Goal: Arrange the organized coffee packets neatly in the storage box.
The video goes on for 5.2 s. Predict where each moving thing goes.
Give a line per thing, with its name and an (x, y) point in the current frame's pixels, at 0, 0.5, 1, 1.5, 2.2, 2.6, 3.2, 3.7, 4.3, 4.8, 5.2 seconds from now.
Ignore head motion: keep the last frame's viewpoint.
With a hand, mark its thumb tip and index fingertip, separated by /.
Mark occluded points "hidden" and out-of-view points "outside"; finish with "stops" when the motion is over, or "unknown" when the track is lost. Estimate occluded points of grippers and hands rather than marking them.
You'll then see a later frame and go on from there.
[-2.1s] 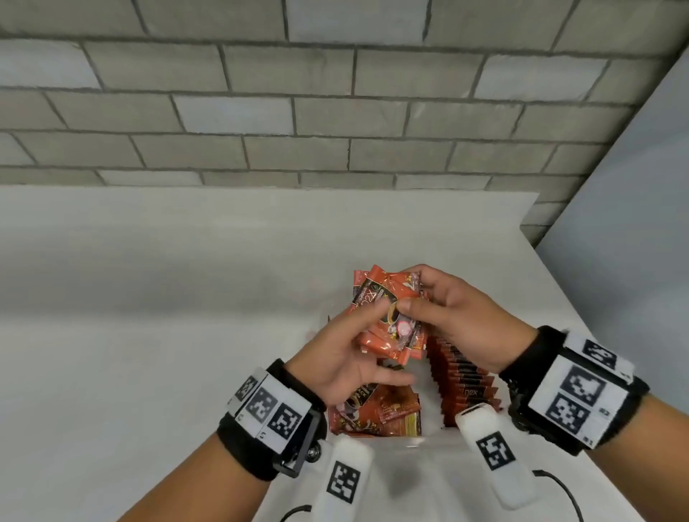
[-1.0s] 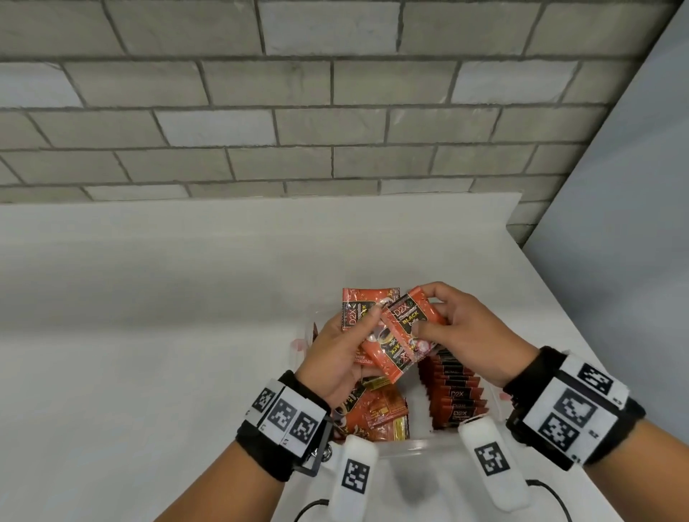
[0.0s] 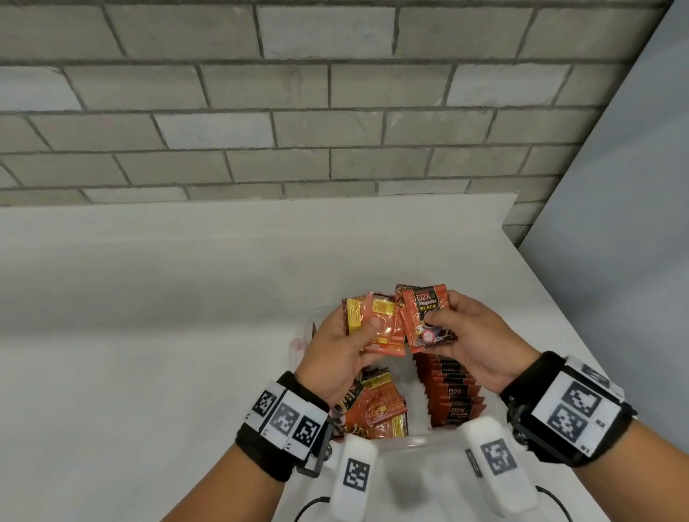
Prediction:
stack of orange coffee packets: (398, 320) (404, 310) (402, 324) (402, 359) (405, 344) (371, 337) (364, 340) (371, 345) (397, 357) (377, 341) (374, 334)
orange and black coffee packet: hidden hidden hidden hidden hidden (449, 362) (451, 418) (452, 416) hidden hidden hidden
orange and black coffee packet: hidden hidden hidden hidden hidden hidden hidden hidden hidden (409, 327) (428, 327)
left hand: (379, 319)/(384, 305) (373, 314)/(374, 298) (400, 305)/(410, 305) (416, 334)/(424, 329) (426, 348)/(430, 333) (393, 311)/(400, 312) (383, 318)/(389, 312) (383, 323)/(391, 325) (416, 350)/(418, 335) (401, 327)/(408, 317) (396, 321)/(402, 312)
right hand: (422, 315)/(410, 302) (428, 310)/(419, 289) (408, 320)/(399, 293) (391, 401)/(363, 292) (421, 330)/(409, 293) (460, 352)/(452, 354) (460, 409)/(452, 414) (461, 411)/(461, 411) (421, 342)/(417, 311) (415, 334)/(402, 316) (443, 327)/(439, 317)

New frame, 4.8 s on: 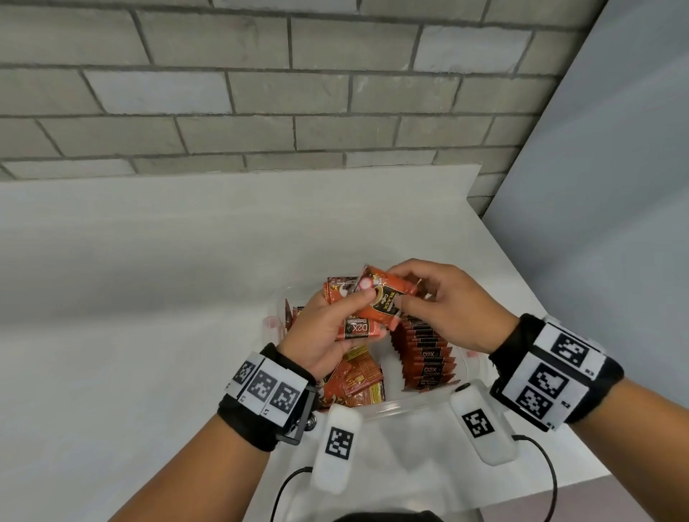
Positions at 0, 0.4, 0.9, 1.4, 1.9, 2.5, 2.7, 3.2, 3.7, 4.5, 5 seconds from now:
stack of orange coffee packets: (353, 312) (350, 305) (343, 310) (344, 312) (344, 313) (367, 345) (384, 357) (397, 372) (393, 360) (391, 352) (391, 350)
orange and black coffee packet: (384, 296) (404, 295) (436, 374) (431, 381) (428, 384) hidden hidden hidden hidden hidden hidden
left hand: (377, 296)/(383, 286) (372, 290)/(377, 282) (357, 285)/(363, 285) (362, 292)/(366, 287) (360, 290)/(366, 290) (376, 330)/(383, 321) (393, 345)/(389, 335) (404, 354)/(413, 345) (397, 344)/(409, 336) (395, 340)/(407, 329) (396, 338)/(407, 326)
right hand: (391, 302)/(378, 285) (417, 293)/(414, 284) (440, 363)/(431, 368) (443, 370)/(441, 372) (441, 380)/(440, 379) (451, 324)/(445, 312) (444, 344)/(437, 346) (441, 349)/(426, 349) (442, 344)/(428, 342) (436, 329)/(435, 315) (435, 324)/(435, 306)

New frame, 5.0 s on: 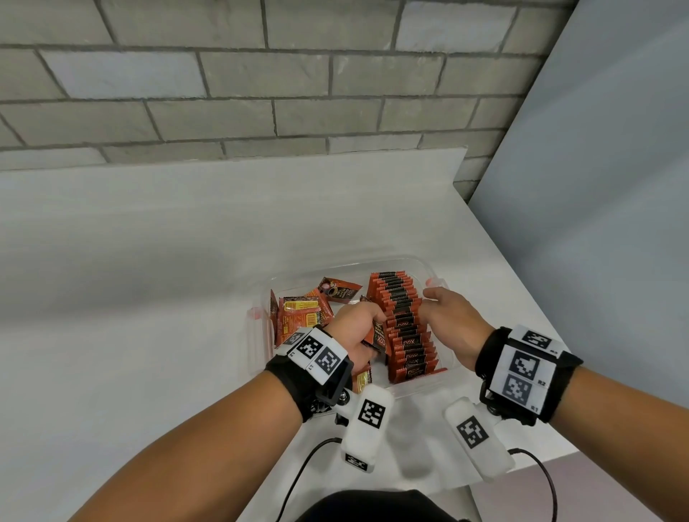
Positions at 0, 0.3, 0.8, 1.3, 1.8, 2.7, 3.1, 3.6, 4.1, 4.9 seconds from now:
stack of orange coffee packets: (377, 338) (372, 332) (374, 322) (375, 317) (373, 312) (371, 310) (369, 316) (373, 328) (379, 328) (256, 265)
left hand: (382, 326)/(393, 314) (375, 322)/(385, 310) (379, 311)/(387, 300) (377, 306)/(386, 295) (375, 304)/(384, 295) (372, 303)/(381, 293) (369, 306)/(376, 299) (376, 316)/(387, 308) (381, 315)/(394, 303) (267, 256)/(286, 241)
right hand: (420, 311)/(421, 293) (416, 308)/(419, 291) (413, 304)/(415, 286) (406, 304)/(405, 286) (406, 300)/(410, 278) (406, 291)/(413, 269) (409, 294)/(414, 271) (404, 293)/(415, 276) (398, 281)/(412, 275) (380, 291)/(389, 267)

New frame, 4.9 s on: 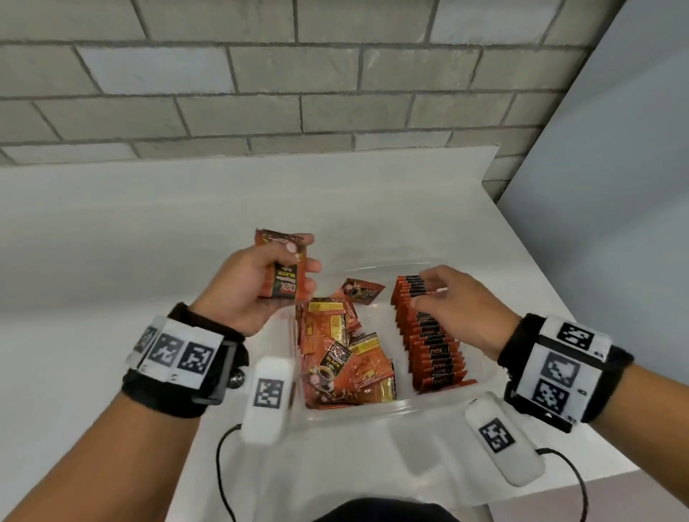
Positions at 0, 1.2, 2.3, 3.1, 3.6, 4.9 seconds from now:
stack of orange coffee packets: (283, 266) (256, 330) (237, 325) (357, 309) (367, 301) (374, 298)
orange and black coffee packet: (362, 291) (324, 314) hidden hidden hidden hidden
left hand: (294, 257)/(313, 243) (271, 308)/(277, 302) (249, 298)/(260, 291) (376, 316)/(382, 289) (376, 300)/(394, 293) (364, 304)/(366, 287)
right hand: (408, 296)/(417, 270) (330, 303)/(331, 301) (325, 358)/(311, 317) (359, 304)/(344, 280) (369, 325)/(369, 246) (403, 286)/(398, 271)

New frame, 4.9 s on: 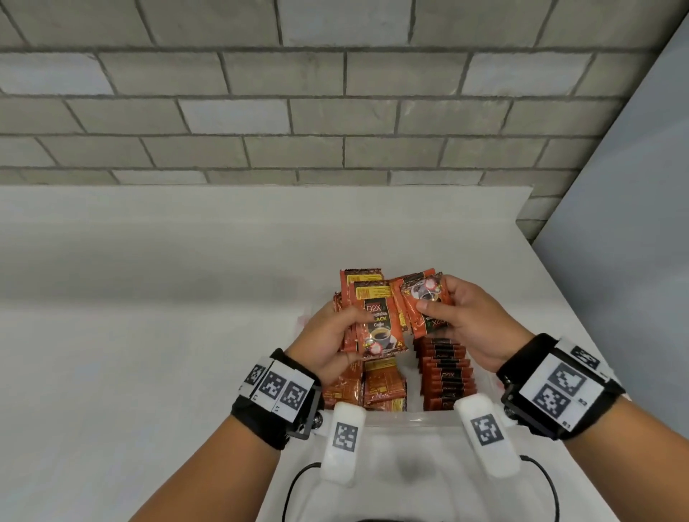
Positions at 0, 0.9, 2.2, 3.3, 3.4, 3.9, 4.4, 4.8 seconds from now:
stack of orange coffee packets: (388, 312) (385, 306) (380, 318) (376, 297) (375, 298) (374, 303) (376, 311) (373, 302)
left hand: (377, 316)/(381, 302) (376, 306)/(384, 297) (397, 300)/(405, 285) (384, 266)/(410, 272) (384, 268)/(410, 270) (384, 284)/(407, 282) (378, 286)/(405, 289) (382, 293)/(402, 285)
right hand: (415, 304)/(412, 290) (410, 299)/(406, 280) (366, 321)/(371, 278) (355, 343)/(360, 233) (358, 341)/(359, 233) (360, 336)/(359, 252) (362, 337)/(361, 260) (358, 338)/(360, 255)

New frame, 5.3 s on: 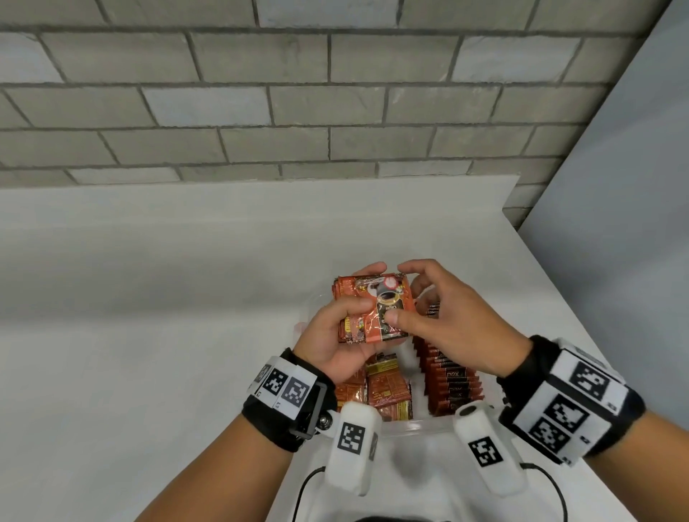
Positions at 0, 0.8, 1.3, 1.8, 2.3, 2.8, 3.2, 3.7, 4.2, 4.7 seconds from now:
stack of orange coffee packets: (372, 308) (362, 312) (311, 293) (295, 304) (295, 306) stops
orange and black coffee packet: hidden (389, 293) (396, 276) (389, 315) (391, 318) (386, 316) (387, 317) (380, 313) (377, 307) hidden
left hand: (383, 303)/(390, 267) (381, 322)/(383, 275) (328, 286)/(327, 270) (311, 295)/(309, 276) (308, 299)/(311, 277) (310, 299)/(315, 276) (311, 300)/(314, 276) (309, 300)/(314, 280) (306, 300)/(310, 276) (306, 300)/(312, 282)
right hand: (384, 311)/(392, 263) (394, 273)/(396, 239) (412, 267)/(411, 267) (400, 301)/(399, 303) (403, 302)/(403, 303) (399, 301)/(399, 303) (402, 302)/(400, 304) (399, 287)/(398, 294) (367, 333)/(372, 336) (363, 328)/(364, 328)

